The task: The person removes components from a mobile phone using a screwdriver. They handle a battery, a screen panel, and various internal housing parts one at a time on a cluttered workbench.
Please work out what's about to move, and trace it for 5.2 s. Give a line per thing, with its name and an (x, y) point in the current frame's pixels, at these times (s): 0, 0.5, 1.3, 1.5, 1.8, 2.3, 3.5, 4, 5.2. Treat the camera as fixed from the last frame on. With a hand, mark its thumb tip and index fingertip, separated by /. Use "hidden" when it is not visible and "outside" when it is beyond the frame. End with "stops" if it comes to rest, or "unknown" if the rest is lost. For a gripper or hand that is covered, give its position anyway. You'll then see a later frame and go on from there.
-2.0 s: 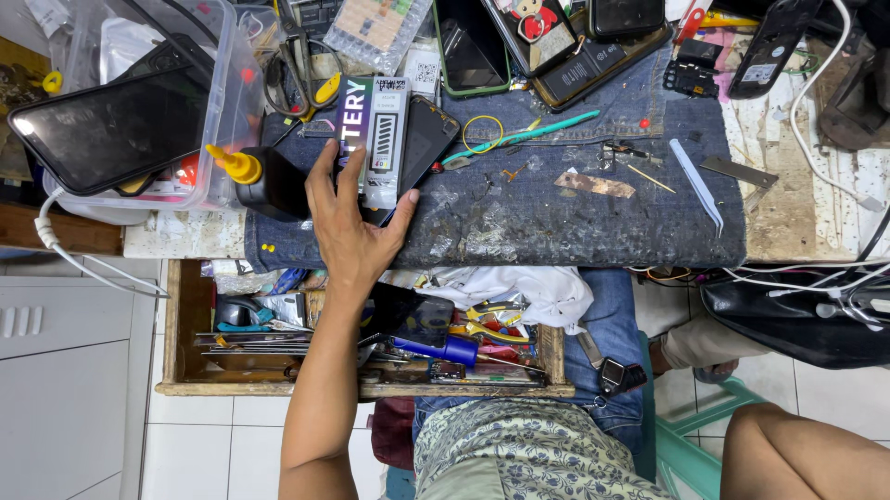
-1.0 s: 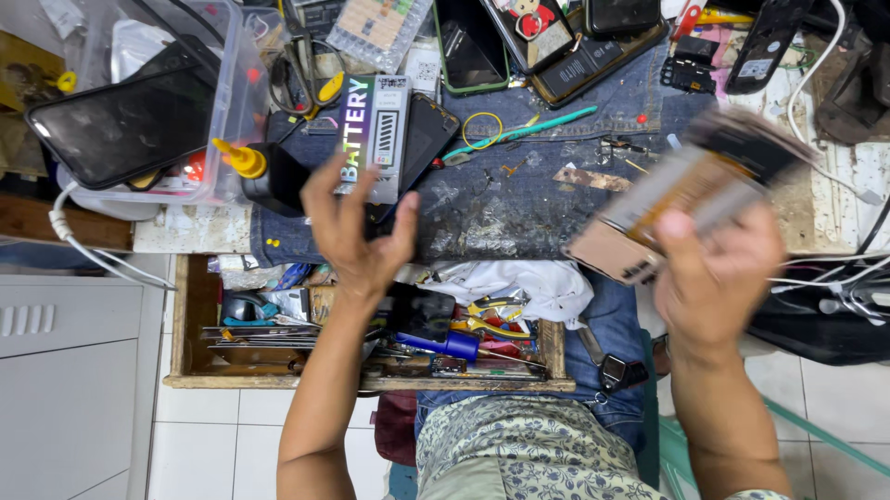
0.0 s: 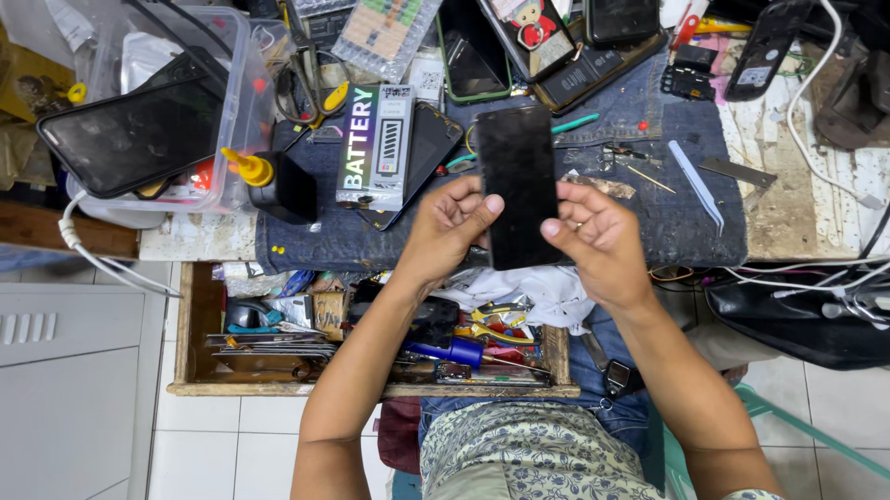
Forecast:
rose-gold phone with exposed battery: (519, 185) (525, 177) (495, 192) (472, 184) (461, 174) (481, 189) (467, 149) stops
phone back cover, rose-gold with black inside: hidden hidden hidden (614, 152) (608, 168) (670, 145) (478, 151) (497, 147) (470, 162)
left hand: (499, 202)/(508, 187) (506, 207)/(495, 157) (444, 178)/(520, 166) (417, 175)/(500, 161) (405, 168)/(492, 150) (483, 190)/(475, 154) (460, 173)/(505, 159) (435, 180)/(430, 167) (441, 203)/(435, 182)
right hand: (545, 224)/(549, 184) (530, 229)/(548, 187) (512, 234)/(545, 142) (583, 205)/(578, 179) (609, 211)/(660, 167) (698, 163)/(708, 148) (536, 89)/(512, 69) (507, 108)/(510, 81) (500, 356)/(490, 351)

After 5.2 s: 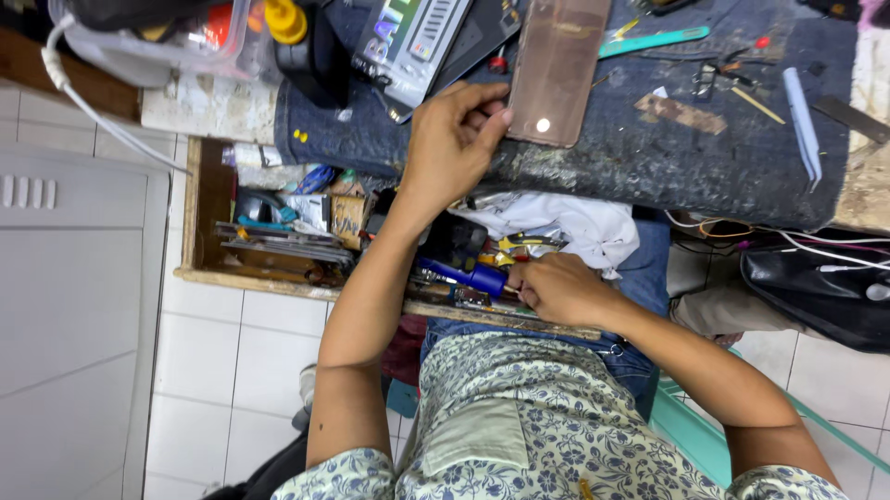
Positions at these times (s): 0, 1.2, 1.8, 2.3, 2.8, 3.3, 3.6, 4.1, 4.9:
phone back cover, rose-gold with black inside: (559, 62) (591, 36) (597, 34) (601, 42) (592, 36) (598, 35) outside outside (607, 92)
blue electric screwdriver tool: (469, 278) (636, 251) (694, 251) (707, 252) (711, 258) (711, 257) (713, 256) (715, 246) (781, 189)
left hand: (504, 113)/(503, 83) (657, 197)/(644, 171) (615, 116)/(565, 49) (589, 125)/(564, 82) (572, 102)/(554, 48) (576, 107)/(546, 21) (509, 19)/outside outside (551, 120)/(554, 83)
right hand: (528, 294)/(517, 287) (609, 263)/(629, 198) (668, 252)/(695, 204) (678, 251)/(707, 200) (684, 257)/(715, 207) (682, 256)/(714, 206) (683, 254)/(715, 205) (682, 243)/(713, 195) (851, 166)/(780, 141)

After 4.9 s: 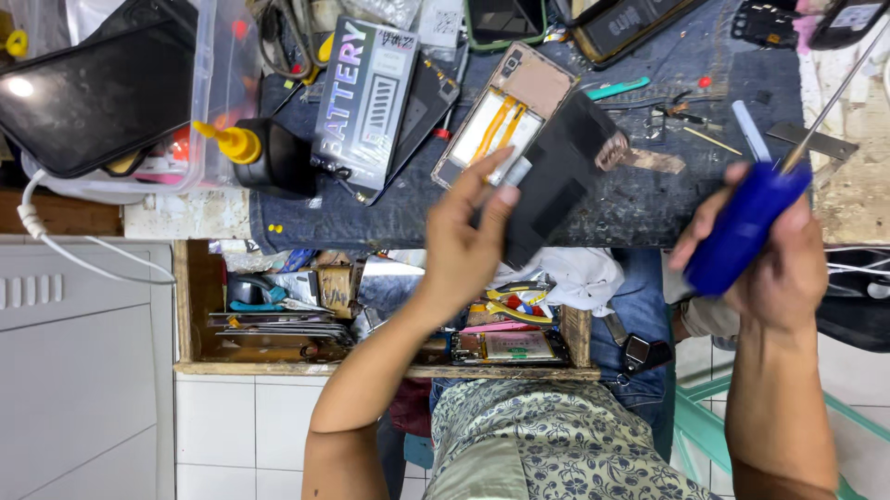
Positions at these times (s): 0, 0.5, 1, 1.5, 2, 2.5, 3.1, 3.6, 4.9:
phone back cover, rose-gold with black inside: (551, 176) (612, 207) (613, 209) (607, 211) (605, 213) (605, 189) (604, 189) (602, 189) (594, 201)
blue electric screwdriver tool: (745, 226) (687, 324) (681, 318) (667, 328) (662, 334) (685, 306) (699, 304) (683, 313) (656, 339)
left hand: (510, 192)/(508, 155) (586, 275)/(553, 192) (582, 283)/(554, 198) (579, 276)/(550, 199) (578, 274)/(549, 201) (584, 264)/(556, 198) (567, 258)/(549, 204) (569, 263)/(550, 205) (555, 274)/(547, 211)
right hand: (802, 212)/(736, 182) (681, 332)/(676, 299) (666, 321)/(678, 287) (653, 335)/(658, 296) (648, 340)/(652, 300) (666, 314)/(678, 280) (682, 309)/(690, 281) (666, 318)/(675, 287) (638, 346)/(643, 310)

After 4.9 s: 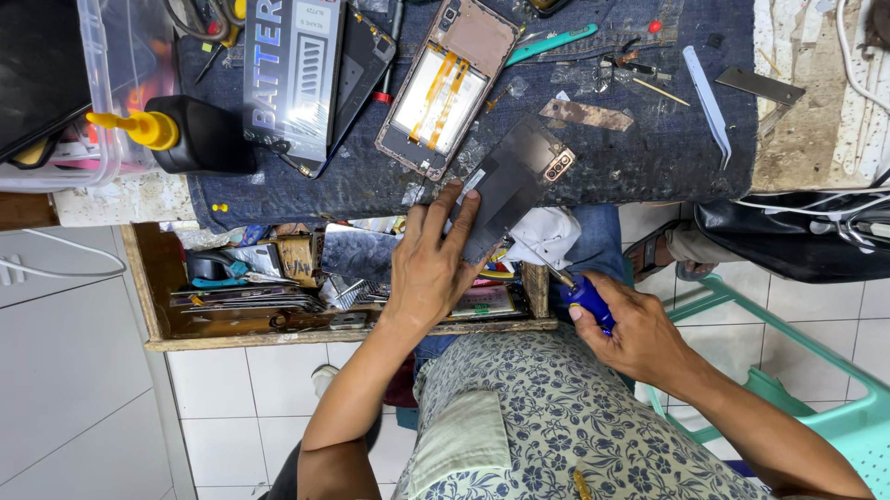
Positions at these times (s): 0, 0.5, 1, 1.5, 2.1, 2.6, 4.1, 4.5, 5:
phone back cover, rose-gold with black inside: (509, 183) (508, 186) (507, 183) (485, 218) (484, 222) (486, 220) (479, 218) stops
blue electric screwdriver tool: (590, 303) (575, 312) (561, 322) (633, 290) (613, 288) (596, 300) (605, 288) stops
left hand: (489, 249)/(473, 189) (482, 258)/(473, 191) (482, 253)/(469, 189) (484, 274)/(453, 220) (477, 280)/(447, 230) (480, 280)/(453, 230) (474, 274)/(445, 228) stops
right hand: (573, 311)/(580, 275) (560, 322)/(565, 283) (550, 334)/(552, 293) (612, 295)/(621, 265) (595, 294)/(602, 266) (578, 309)/(588, 275) (586, 297)/(592, 268) stops

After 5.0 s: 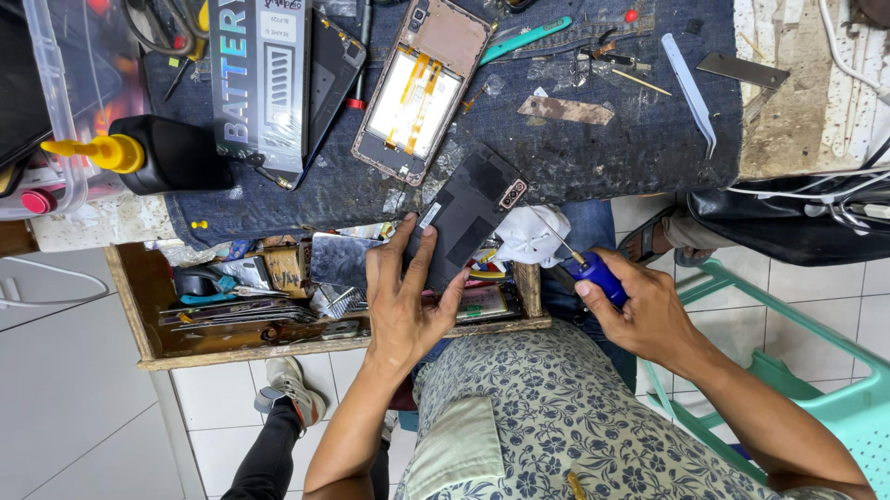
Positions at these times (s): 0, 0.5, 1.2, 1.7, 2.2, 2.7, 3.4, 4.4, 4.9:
phone back cover, rose-gold with black inside: (464, 217) (464, 215) (463, 214) (469, 212) (469, 212) (470, 210) (474, 207) (430, 191) (447, 159)
blue electric screwdriver tool: (598, 278) (591, 280) (617, 248) (609, 249) (587, 266) (575, 283) (573, 293) (587, 281) (579, 268)
left hand: (464, 275)/(430, 227) (465, 276)/(429, 229) (464, 273)/(430, 226) (463, 269)/(431, 221) (461, 272)/(429, 222) (467, 271)/(424, 227) (468, 277)/(431, 239) (448, 229)/(447, 218) (464, 198)/(464, 181)
right hand: (580, 288)/(585, 257) (572, 291)/(577, 257) (598, 268)/(607, 221) (591, 266)/(597, 222) (572, 284)/(574, 237) (562, 301)/(563, 252) (558, 314)/(557, 265) (571, 284)/(567, 257) (566, 275)/(573, 239)

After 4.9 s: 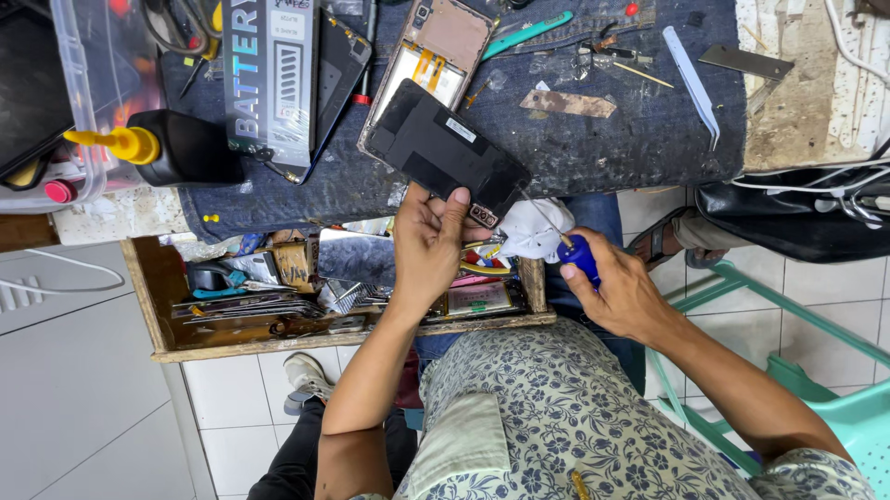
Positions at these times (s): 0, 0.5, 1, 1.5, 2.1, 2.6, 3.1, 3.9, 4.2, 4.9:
phone back cover, rose-gold with black inside: (448, 153) (446, 151) (447, 150) (450, 150) (452, 151) (448, 149) (440, 152) (499, 137) (532, 144) (531, 145)
blue electric screwdriver tool: (580, 261) (562, 279) (565, 283) (569, 277) (567, 277) (568, 286) (571, 268) (597, 271) (592, 259) (566, 279)
left hand: (464, 191)/(465, 175) (464, 190)/(463, 176) (464, 189)/(464, 171) (465, 189)/(461, 162) (466, 192)/(459, 159) (460, 193)/(456, 166) (455, 193)/(449, 165) (456, 174)/(450, 113) (491, 152)/(504, 103) (489, 150)/(501, 109)
right hand: (567, 268)/(574, 233) (550, 286)/(555, 253) (552, 291)/(558, 253) (556, 287)/(560, 248) (557, 288)/(556, 247) (557, 295)/(556, 253) (558, 274)/(564, 241) (576, 282)/(582, 240) (575, 265)/(583, 232) (552, 285)/(556, 251)

